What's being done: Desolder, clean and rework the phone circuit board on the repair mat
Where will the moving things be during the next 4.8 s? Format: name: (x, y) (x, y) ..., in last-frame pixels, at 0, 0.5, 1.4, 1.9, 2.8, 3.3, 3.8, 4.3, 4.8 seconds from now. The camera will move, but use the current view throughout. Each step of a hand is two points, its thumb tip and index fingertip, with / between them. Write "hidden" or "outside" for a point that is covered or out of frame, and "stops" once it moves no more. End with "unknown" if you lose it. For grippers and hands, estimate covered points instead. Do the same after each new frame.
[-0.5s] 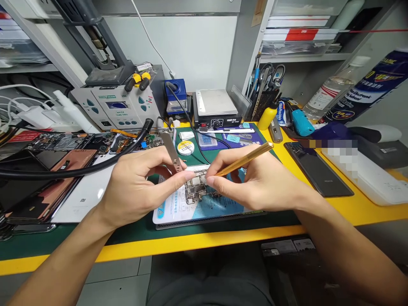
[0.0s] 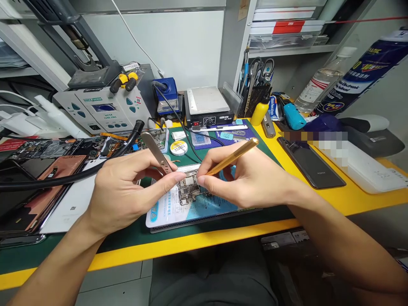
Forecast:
silver metal tweezers: (159, 157) (159, 158) (158, 158) (141, 167) (140, 170) (137, 175) (136, 166) (139, 154) (137, 150)
gold-handled precision knife: (228, 160) (228, 160) (229, 159) (229, 159) (226, 151) (229, 147) stops
left hand: (180, 171)/(174, 177) (181, 171)/(175, 177) (182, 173)/(177, 175) (172, 166)/(177, 179) (135, 136)/(165, 170) (132, 92)/(164, 163) (113, 70)/(151, 155) (124, 100)/(136, 159) (119, 110)/(130, 156)
right hand: (203, 180)/(205, 189) (204, 180)/(205, 189) (205, 181)/(207, 188) (205, 179)/(206, 187) (205, 171)/(204, 175) (205, 167)/(208, 172) (202, 167)/(207, 170) (201, 163)/(204, 168) (198, 165)/(202, 171)

